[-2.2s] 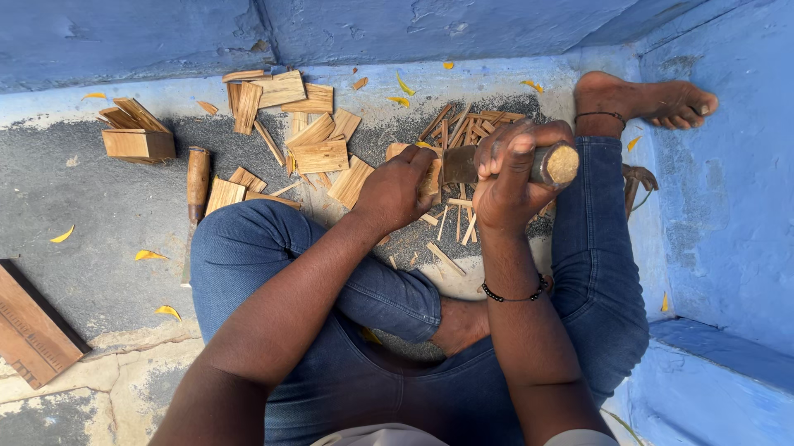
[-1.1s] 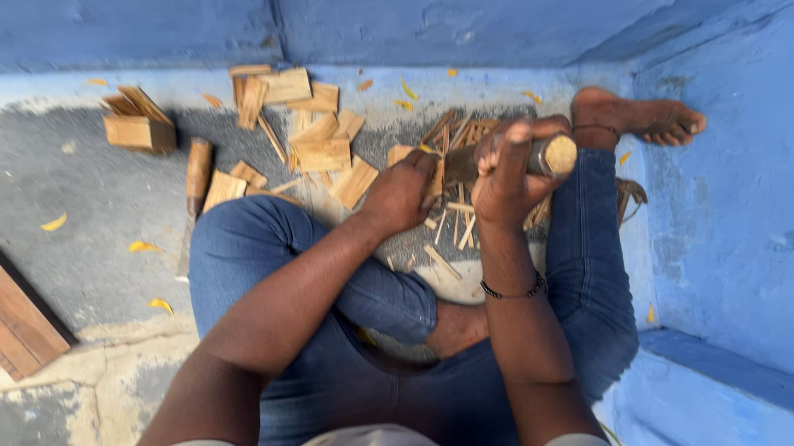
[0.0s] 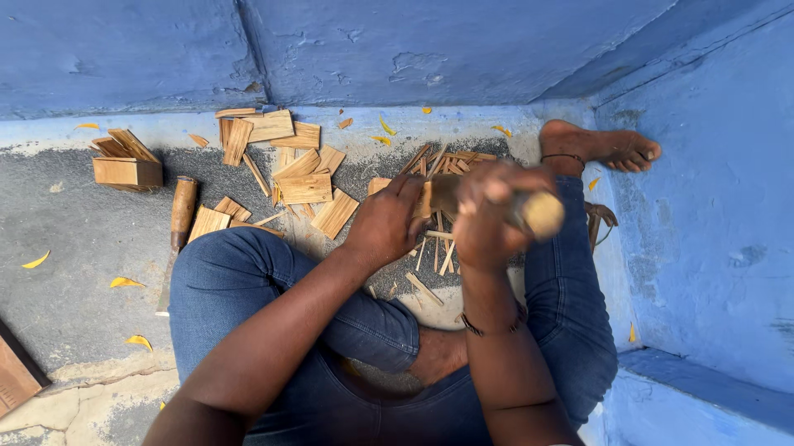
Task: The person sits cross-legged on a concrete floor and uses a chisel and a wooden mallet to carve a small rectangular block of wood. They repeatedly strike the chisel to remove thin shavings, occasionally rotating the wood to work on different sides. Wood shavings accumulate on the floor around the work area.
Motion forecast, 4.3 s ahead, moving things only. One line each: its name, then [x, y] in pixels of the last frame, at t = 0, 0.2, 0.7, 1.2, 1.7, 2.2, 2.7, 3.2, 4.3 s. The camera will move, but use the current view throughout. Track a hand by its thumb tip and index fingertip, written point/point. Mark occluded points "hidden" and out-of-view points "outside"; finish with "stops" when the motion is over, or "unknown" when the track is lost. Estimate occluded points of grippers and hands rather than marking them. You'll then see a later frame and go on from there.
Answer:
wide chisel with round wooden handle: [484, 204] [463, 186] [466, 184] [470, 192] [468, 195] [476, 198] [473, 204] [448, 189] [461, 186]
small rectangular wood block: [422, 201] [413, 202] [413, 202] [415, 202] [417, 203] [420, 199] [420, 200] [413, 204] [395, 189]
left hand: [419, 222]/[416, 182] [416, 224]/[411, 184] [419, 223]/[412, 185] [417, 224]/[410, 183] [418, 222]/[413, 187] [421, 220]/[414, 184] [421, 221]/[418, 181] [406, 215]/[419, 185] [375, 166]/[403, 179]
right hand: [483, 180]/[496, 182] [467, 150]/[476, 161] [477, 158]/[482, 167] [477, 169]/[483, 177] [469, 174]/[473, 179] [471, 181]/[478, 187] [470, 190]/[475, 192] [449, 162]/[454, 171] [479, 155]/[477, 169]

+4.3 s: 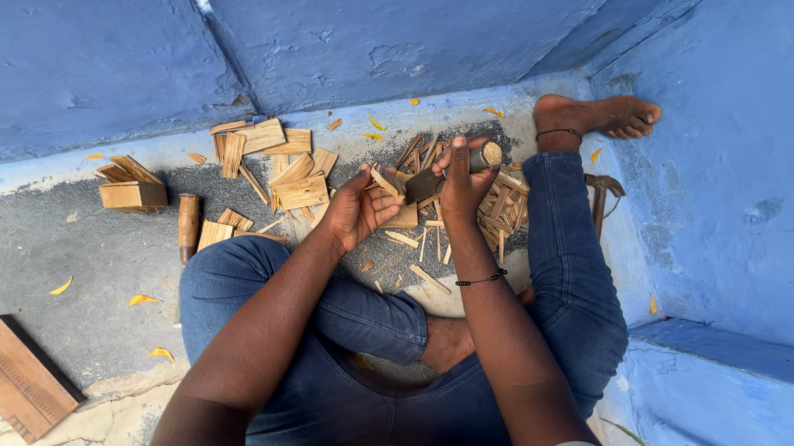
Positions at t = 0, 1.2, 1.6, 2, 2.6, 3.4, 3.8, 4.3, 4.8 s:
wide chisel with round wooden handle: [447, 172] [444, 172] [444, 172] [444, 174] [466, 169] [456, 176] [457, 174] [455, 172] [463, 173]
small rectangular wood block: [386, 185] [395, 200] [409, 214] [405, 211] [407, 202] [408, 207] [408, 205] [406, 201] [410, 198]
left hand: [363, 164]/[393, 173] [408, 210]/[398, 187] [415, 230]/[419, 198] [414, 238]/[408, 192] [413, 230]/[408, 181] [414, 232]/[413, 187] [416, 232]/[413, 186] [413, 228]/[406, 186] [412, 221]/[406, 183]
right hand: [460, 139]/[461, 154] [453, 139]/[454, 154] [452, 141]/[455, 155] [453, 140]/[457, 155] [483, 135]/[485, 147] [465, 137]/[471, 155] [464, 137]/[469, 157] [463, 130]/[469, 151] [457, 135]/[468, 143]

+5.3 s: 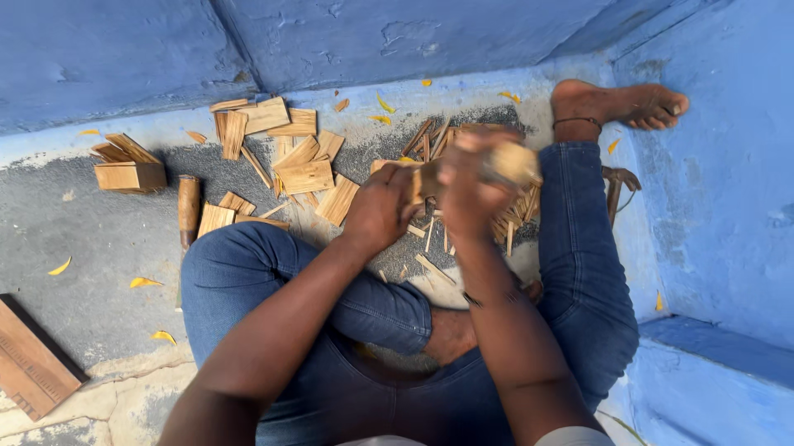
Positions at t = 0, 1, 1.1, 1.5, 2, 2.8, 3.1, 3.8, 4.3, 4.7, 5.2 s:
wide chisel with round wooden handle: [466, 173] [456, 171] [458, 173] [449, 171] [456, 164] [450, 178] [446, 173] [442, 176] [432, 177] [440, 180] [437, 193]
small rectangular wood block: [414, 186] [411, 182] [411, 182] [409, 182] [410, 184] [394, 192] [401, 188] [408, 190] [408, 189] [404, 198] [408, 200]
left hand: [416, 208]/[412, 168] [417, 202]/[408, 162] [417, 204]/[409, 165] [415, 205]/[406, 164] [416, 206]/[407, 165] [389, 197]/[407, 182] [420, 195]/[419, 179] [418, 199]/[419, 182] [415, 194]/[417, 180] [413, 205]/[417, 184] [420, 199]/[423, 186]
right hand: [469, 140]/[481, 153] [459, 146]/[473, 153] [458, 143]/[467, 153] [442, 141]/[453, 154] [459, 127]/[468, 142] [424, 154]/[453, 151] [425, 147]/[445, 155] [431, 146]/[449, 155] [418, 151]/[435, 158] [450, 138]/[458, 149] [418, 166]/[437, 175]

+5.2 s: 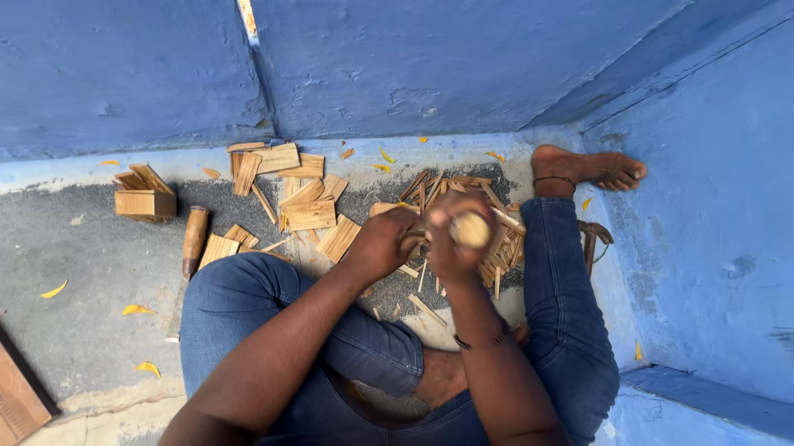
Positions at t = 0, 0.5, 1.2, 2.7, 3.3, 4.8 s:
wide chisel with round wooden handle: [443, 232] [466, 243] [426, 227] [428, 238] [435, 228] [452, 225]
small rectangular wood block: [411, 239] [426, 231] [407, 231] [404, 233] [411, 233] [407, 224]
left hand: [421, 239]/[425, 228] [423, 243]/[426, 222] [420, 243]/[411, 216] [417, 241]/[420, 200] [421, 249]/[420, 196] [396, 224]/[405, 206]
right hand: [428, 208]/[444, 216] [453, 234]/[463, 235] [424, 201]/[435, 213] [417, 228]/[434, 231] [435, 207]/[440, 215] [456, 195]/[461, 207]

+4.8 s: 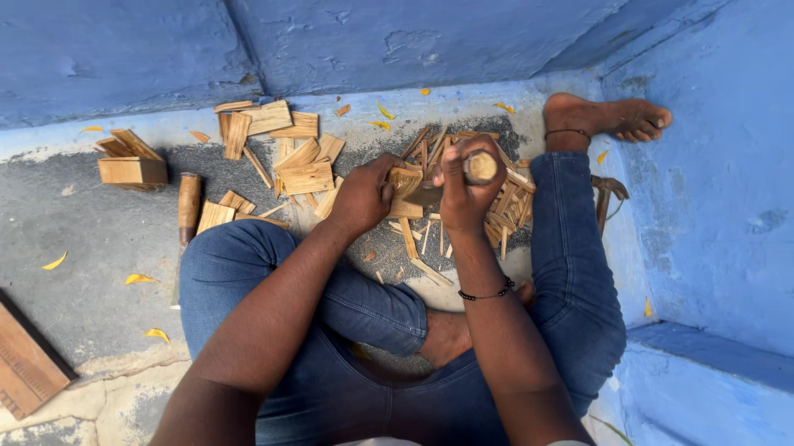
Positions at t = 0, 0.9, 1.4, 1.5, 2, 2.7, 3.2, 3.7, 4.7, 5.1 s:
left hand: [390, 186]/[399, 166] [409, 190]/[410, 182] [408, 188]/[407, 186] [411, 190]/[408, 184] [410, 192]/[413, 183] [405, 191]/[412, 182] [408, 193]/[410, 186] [405, 195]/[405, 185] [399, 202]/[404, 192] [400, 180]/[396, 193]
right hand: [450, 149]/[456, 164] [487, 150]/[490, 159] [494, 148]/[494, 160] [495, 145]/[495, 158] [445, 162]/[454, 166] [467, 168]/[477, 174] [447, 166]/[457, 174] [468, 148]/[472, 163] [455, 149]/[459, 163] [450, 157]/[457, 169]

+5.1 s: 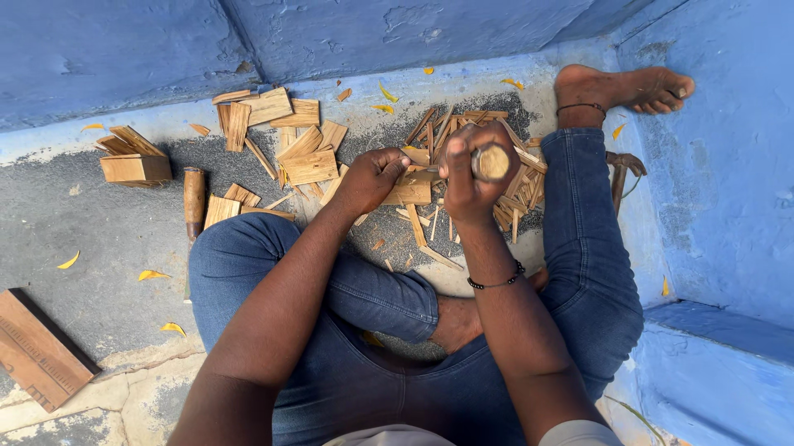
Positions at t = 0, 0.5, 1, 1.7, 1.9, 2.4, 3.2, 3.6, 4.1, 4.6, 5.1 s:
wide chisel with round wooden handle: [452, 166] [445, 168] [445, 169] [428, 169] [450, 167] [448, 168] [454, 171] [435, 177] [446, 174] stops
small rectangular wood block: [407, 170] [406, 168] [406, 165] [404, 167] [408, 162] [411, 162] [410, 166] [406, 176] [404, 194] [380, 174] [395, 196]
left hand: [406, 160]/[403, 173] [413, 163]/[407, 176] [412, 161]/[406, 176] [414, 160]/[411, 173] [410, 157]/[408, 168] [412, 159]/[410, 169] [407, 160]/[412, 166] [399, 170]/[415, 170] [420, 202]/[406, 179] [377, 174]/[395, 143] [396, 158]/[410, 131]
right hand: [458, 139]/[467, 152] [448, 145]/[456, 156] [446, 153]/[451, 162] [422, 148]/[429, 155] [454, 153]/[460, 159] [444, 155]/[451, 164] [457, 161]/[463, 165] [437, 143]/[444, 155] [448, 137]/[457, 152] [451, 136]/[460, 150] [458, 133]/[464, 145]

